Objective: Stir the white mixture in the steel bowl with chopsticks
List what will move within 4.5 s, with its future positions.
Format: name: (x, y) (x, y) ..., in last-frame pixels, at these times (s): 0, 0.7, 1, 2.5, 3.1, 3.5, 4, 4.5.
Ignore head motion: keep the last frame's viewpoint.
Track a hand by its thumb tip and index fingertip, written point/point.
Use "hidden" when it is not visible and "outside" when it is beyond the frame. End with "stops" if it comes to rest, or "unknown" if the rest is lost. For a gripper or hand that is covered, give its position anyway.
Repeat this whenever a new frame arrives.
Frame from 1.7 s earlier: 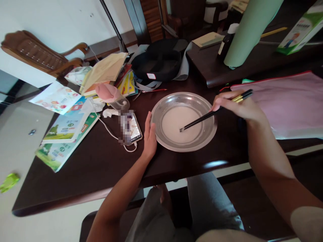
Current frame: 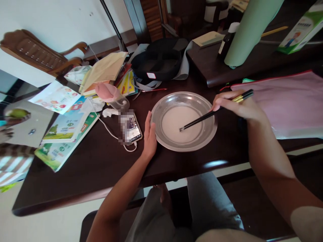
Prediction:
pair of black chopsticks with gold bands: (216, 111) (223, 102) (210, 109) (227, 105) (211, 112) (214, 113) (210, 111) (211, 108)
right hand: (213, 101)/(213, 110) (219, 91)/(218, 102) (210, 102)/(209, 109) (221, 92)/(221, 104) (210, 104)/(210, 111) (211, 104)/(212, 112) (210, 103)/(209, 111) (210, 100)/(209, 108)

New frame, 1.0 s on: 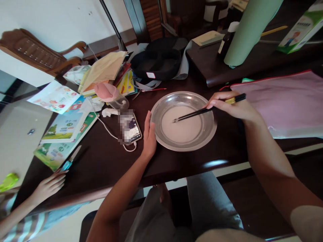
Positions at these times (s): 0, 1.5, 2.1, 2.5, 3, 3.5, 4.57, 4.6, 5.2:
pair of black chopsticks with gold bands: (209, 109) (226, 104) (210, 112) (213, 113) (209, 111) (210, 108) (223, 105) (222, 106) (208, 111)
right hand: (209, 102)/(208, 109) (220, 92)/(220, 103) (210, 104)/(209, 111) (210, 104)/(211, 112) (209, 103)/(208, 111) (209, 100)/(208, 108) (216, 94)/(216, 105) (216, 95)/(217, 106) (208, 105)/(207, 111)

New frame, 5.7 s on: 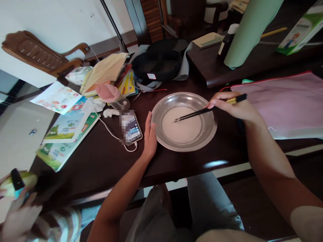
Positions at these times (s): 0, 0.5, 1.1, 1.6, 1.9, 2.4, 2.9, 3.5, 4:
pair of black chopsticks with gold bands: (210, 109) (218, 104) (226, 108) (218, 113) (224, 104) (225, 106) (219, 111) (210, 111) (216, 107)
right hand: (210, 102)/(209, 109) (216, 95)/(214, 104) (220, 96)/(221, 108) (214, 102)/(215, 113) (220, 93)/(219, 104) (219, 93)/(220, 105) (214, 101)/(215, 111) (209, 104)/(208, 110) (214, 98)/(213, 107)

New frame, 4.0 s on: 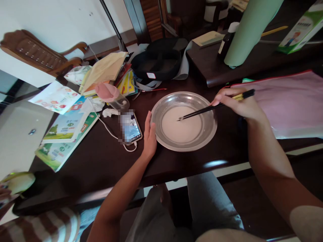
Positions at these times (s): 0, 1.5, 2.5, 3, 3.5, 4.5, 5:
pair of black chopsticks with gold bands: (216, 106) (222, 108) (211, 113) (207, 113) (208, 112) (223, 103) (225, 104)
right hand: (214, 97)/(213, 106) (217, 98)/(218, 109) (209, 107)/(208, 112) (208, 107)/(206, 112) (208, 106)/(207, 111) (219, 93)/(218, 103) (220, 91)/(219, 103)

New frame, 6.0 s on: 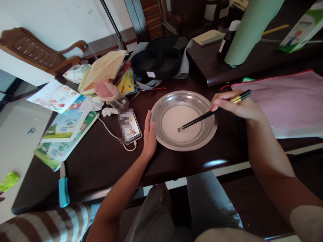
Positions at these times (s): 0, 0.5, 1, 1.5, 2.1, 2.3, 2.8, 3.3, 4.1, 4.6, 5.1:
pair of black chopsticks with gold bands: (215, 112) (209, 112) (207, 112) (212, 108) (225, 104) (210, 112) (209, 110) (212, 107) (210, 113) stops
right hand: (212, 103)/(212, 111) (208, 106)/(208, 113) (207, 107)/(206, 112) (211, 100)/(209, 108) (219, 93)/(219, 104) (209, 107)/(209, 113) (209, 105)/(208, 111) (210, 100)/(209, 107) (209, 106)/(209, 113) stops

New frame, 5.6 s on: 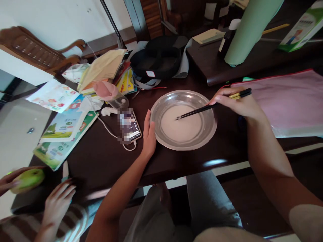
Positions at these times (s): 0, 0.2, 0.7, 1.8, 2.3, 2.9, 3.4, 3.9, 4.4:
pair of black chopsticks with gold bands: (214, 106) (222, 107) (215, 111) (210, 106) (218, 103) (224, 105) (223, 108) (214, 110) (210, 112)
right hand: (212, 98)/(210, 105) (217, 95)/(217, 107) (211, 103)/(211, 111) (209, 99)/(207, 106) (214, 93)/(213, 103) (219, 92)/(219, 105) (217, 95)/(217, 107) (211, 102)/(211, 110) (208, 105)/(208, 112)

